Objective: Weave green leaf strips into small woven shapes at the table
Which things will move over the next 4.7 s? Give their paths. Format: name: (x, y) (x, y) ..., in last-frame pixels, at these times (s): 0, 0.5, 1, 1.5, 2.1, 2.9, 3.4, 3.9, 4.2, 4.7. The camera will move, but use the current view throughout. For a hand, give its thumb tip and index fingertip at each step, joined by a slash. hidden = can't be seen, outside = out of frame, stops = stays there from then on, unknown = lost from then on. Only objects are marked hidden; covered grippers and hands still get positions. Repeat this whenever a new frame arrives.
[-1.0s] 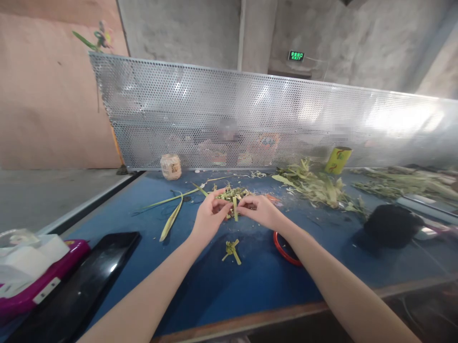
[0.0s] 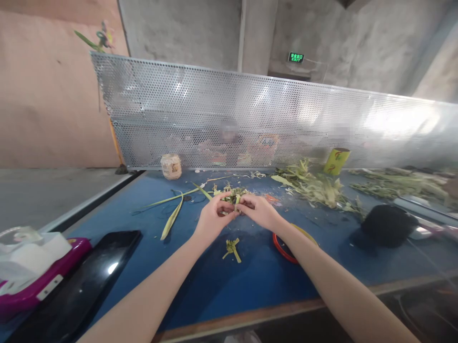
pale green leaf piece: (237, 202) (239, 202) (218, 198) (226, 197) (236, 207) (233, 210) (233, 214) (234, 212) (236, 216) (237, 219)
left hand: (238, 213)/(232, 194) (237, 212)/(232, 195) (227, 204)/(221, 191) (230, 206)/(224, 193) (237, 209)/(230, 194) (230, 204)/(218, 182) (233, 206)/(220, 180) (229, 207)/(221, 177) (233, 205)/(217, 182) (234, 208)/(225, 191)
right hand: (237, 206)/(241, 212) (239, 208)/(241, 214) (297, 179)/(294, 184) (248, 190)/(251, 197) (234, 203)/(242, 211) (234, 202)/(238, 213) (231, 205)/(236, 216) (235, 201)/(238, 213) (234, 205)/(240, 217) (234, 209)/(241, 221)

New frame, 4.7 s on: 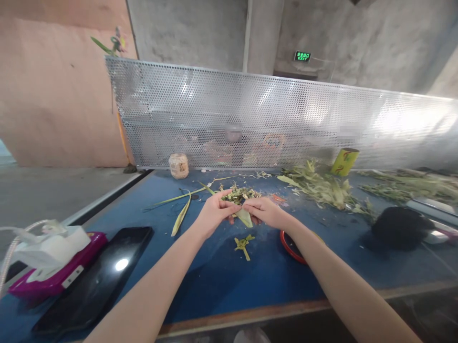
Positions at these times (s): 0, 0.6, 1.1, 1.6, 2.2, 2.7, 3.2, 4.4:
pale green leaf piece: (245, 217) (246, 219) (248, 217) (246, 217) (246, 205) hidden hidden (241, 208)
left hand: (243, 206)/(233, 190) (240, 209)/(235, 184) (240, 205)/(230, 194) (245, 212)/(235, 198) (244, 204)/(240, 190) (236, 196)/(237, 191) (233, 193)/(234, 188) (239, 200)/(235, 194)
right hand: (243, 207)/(249, 219) (243, 211)/(249, 221) (244, 210)/(249, 219) (244, 209)/(247, 219) (251, 215)/(259, 226) unknown

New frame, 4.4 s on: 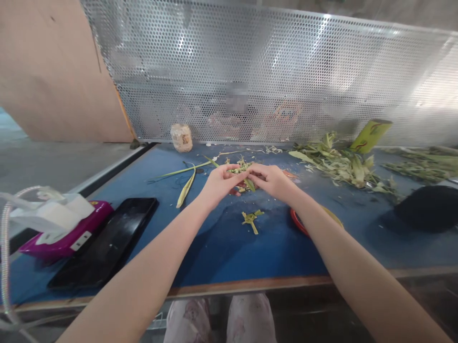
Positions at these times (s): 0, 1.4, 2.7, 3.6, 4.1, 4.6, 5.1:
pale green leaf piece: (248, 182) (250, 186) (250, 188) (253, 192) stops
left hand: (247, 173)/(242, 167) (248, 178)/(220, 154) (251, 180)/(242, 149) (246, 190)/(245, 164) (244, 184)/(254, 157) (244, 185)/(266, 173) (239, 191)/(259, 159)
right hand: (249, 176)/(246, 181) (253, 178)/(249, 184) (252, 181)/(254, 188) (253, 186)/(253, 192) (251, 181)/(254, 190) (256, 180)/(258, 189) (253, 188)/(249, 193)

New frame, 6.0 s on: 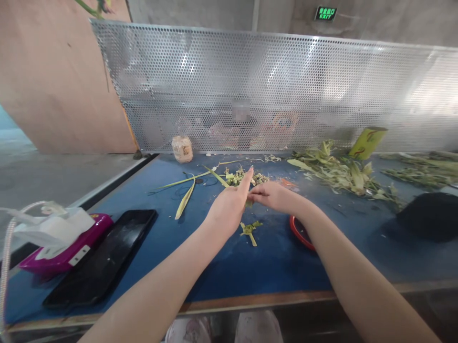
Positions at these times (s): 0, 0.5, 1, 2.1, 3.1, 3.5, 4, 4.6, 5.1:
left hand: (241, 202)/(250, 171) (237, 206)/(253, 180) (240, 204)/(247, 175) (237, 203)/(240, 171) (239, 204)/(240, 170) (238, 203)/(234, 166) (241, 202)/(238, 170) (235, 204)/(231, 172) (248, 204)/(229, 166)
right hand: (250, 198)/(248, 205) (248, 202)/(249, 206) (253, 200)/(242, 201) (247, 200)/(246, 207) (244, 202)/(244, 208) (243, 200)/(245, 209) (246, 199)/(244, 206) (245, 205)/(243, 206) (249, 190)/(249, 193)

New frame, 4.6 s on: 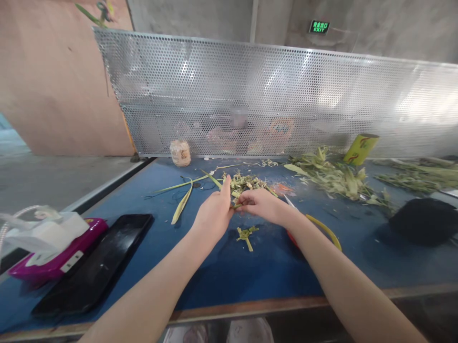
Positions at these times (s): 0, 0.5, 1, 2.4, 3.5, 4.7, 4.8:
small woven green leaf shape: (246, 235) (246, 235) (235, 183) (236, 195) (237, 201) (234, 196) (234, 195)
pale green leaf piece: (237, 204) (245, 200) (235, 183) (236, 195) (237, 201) (234, 196) (234, 196)
left hand: (231, 209)/(228, 177) (244, 208)/(226, 171) (231, 193)/(223, 172) (233, 201)/(221, 163) (242, 206)/(232, 169) (234, 192)/(216, 172) (232, 191)/(216, 174)
right hand: (241, 210)/(240, 211) (245, 195)/(245, 198) (249, 180)/(247, 181) (240, 196)/(239, 197) (241, 204)/(244, 211) (226, 206)/(225, 207) (227, 206)/(224, 207)

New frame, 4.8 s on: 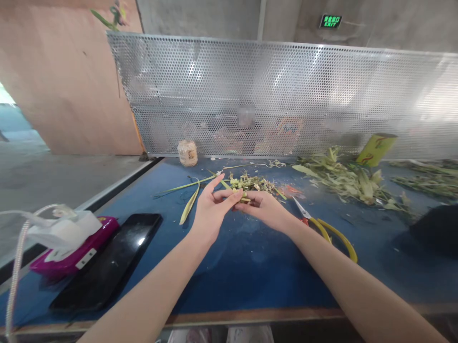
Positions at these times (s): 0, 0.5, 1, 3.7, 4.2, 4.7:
small woven green leaf shape: (243, 197) (245, 201) (251, 206) hidden (244, 203) (244, 194)
left hand: (242, 193)/(225, 175) (242, 197)/(231, 172) (248, 207)/(256, 188) (247, 214)/(260, 208) (246, 204)/(236, 168) (242, 195)/(210, 161)
right hand: (236, 207)/(233, 209) (235, 210)/(229, 209) (242, 212)/(234, 216) (187, 177)/(182, 176) (250, 175)/(251, 176) (245, 188)/(245, 190)

